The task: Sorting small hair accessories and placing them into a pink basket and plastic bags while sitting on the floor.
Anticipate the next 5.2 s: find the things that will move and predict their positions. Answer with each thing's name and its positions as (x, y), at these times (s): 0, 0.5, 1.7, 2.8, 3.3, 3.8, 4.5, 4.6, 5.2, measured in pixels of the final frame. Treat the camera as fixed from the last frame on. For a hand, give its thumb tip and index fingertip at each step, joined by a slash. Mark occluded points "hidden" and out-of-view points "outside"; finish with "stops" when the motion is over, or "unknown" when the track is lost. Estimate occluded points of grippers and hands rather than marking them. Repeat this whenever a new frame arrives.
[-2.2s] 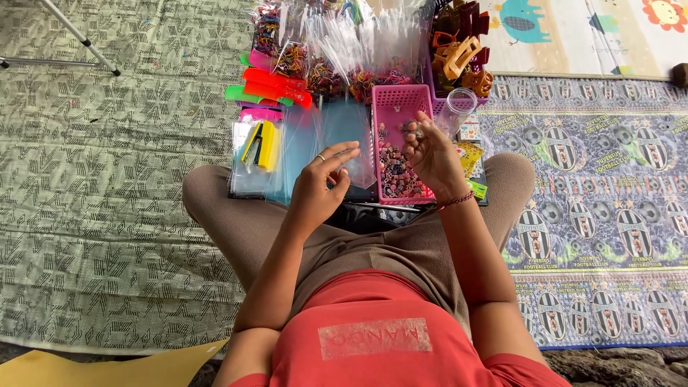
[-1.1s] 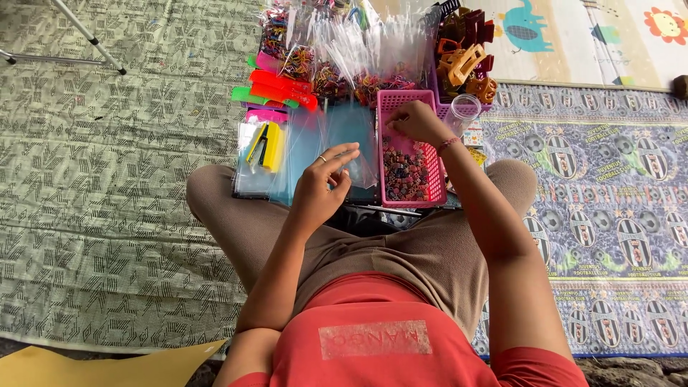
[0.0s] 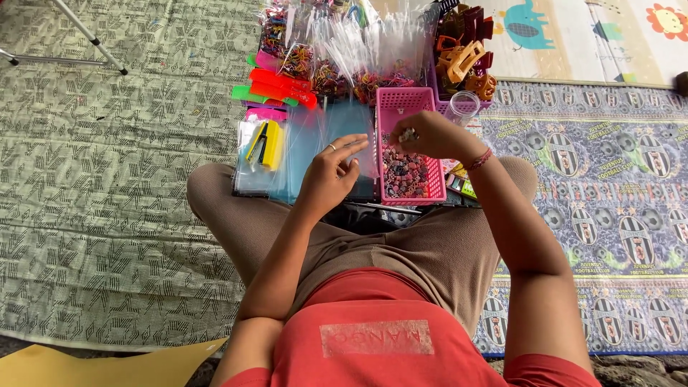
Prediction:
clear plastic bag: (358, 148) (364, 163) (363, 163) (359, 140) (359, 143) (348, 137) (351, 140) (351, 140) (356, 144)
bunch of small white hair clips: (409, 135) (371, 130) hidden (350, 170) (351, 174) (340, 168) (344, 171) stops
left hand: (352, 163)/(369, 143) (359, 147)/(369, 124) (363, 151)/(365, 126) (364, 174)/(368, 164) (359, 180)/(363, 166) (350, 174)/(349, 154) (354, 178)/(354, 160) stops
right hand: (396, 147)/(394, 143) (368, 145)/(359, 141) (377, 145)/(361, 135) (392, 124)/(388, 123) (399, 127)/(387, 111) (390, 171)/(392, 148) (396, 166)/(402, 158) (396, 165)/(401, 158) (415, 143)/(408, 139)

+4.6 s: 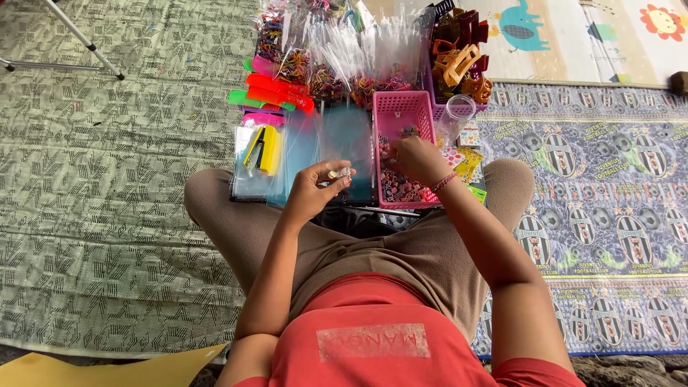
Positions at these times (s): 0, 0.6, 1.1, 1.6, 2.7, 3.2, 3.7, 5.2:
clear plastic bag: (346, 142) (351, 145) (356, 151) (358, 154) (361, 143) (334, 137) (329, 133) (376, 136)
left hand: (349, 179)/(349, 161) (349, 181)/(349, 163) (349, 187)/(351, 169) (352, 191)/(354, 174) (351, 179)/(350, 174) (347, 175)/(345, 153) (348, 172)/(352, 161) (362, 183)/(361, 172)
right hand: (392, 166)/(397, 159) (410, 144)/(403, 140) (412, 126)/(404, 124) (388, 140)/(382, 136) (394, 115)/(384, 106) (402, 141)/(390, 135) (391, 150)/(382, 144) (368, 190)/(372, 168)

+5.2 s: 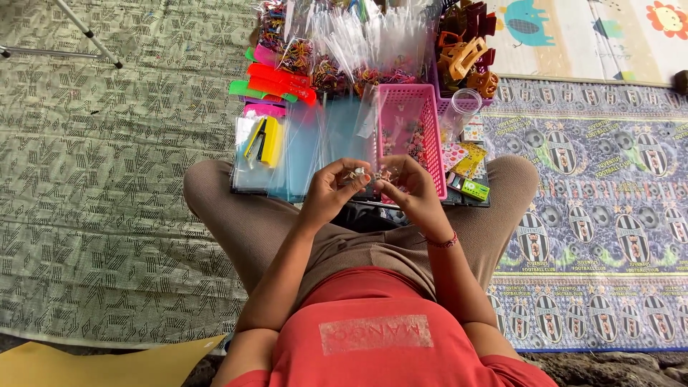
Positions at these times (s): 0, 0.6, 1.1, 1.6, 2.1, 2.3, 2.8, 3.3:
clear plastic bag: (383, 131) (388, 134) (388, 132) (392, 132) (387, 133) (354, 132) (311, 137) (311, 141)
bunch of small white hair clips: (356, 173) (362, 171) (357, 166) (363, 168) (357, 170) (352, 163) (320, 85) (324, 90)
left hand: (367, 179)/(367, 167) (372, 179)/(372, 164) (366, 175)/(366, 162) (369, 175)/(373, 161) (366, 175)/(368, 168) (360, 167)/(363, 159) (327, 90)/(327, 83) (315, 84)/(302, 65)
right hand: (374, 185)/(378, 163) (381, 180)/(381, 166) (387, 170)/(386, 162) (388, 172)/(387, 159) (388, 171)/(385, 168) (401, 160)/(393, 153) (415, 160)/(410, 151) (416, 162)/(413, 150)

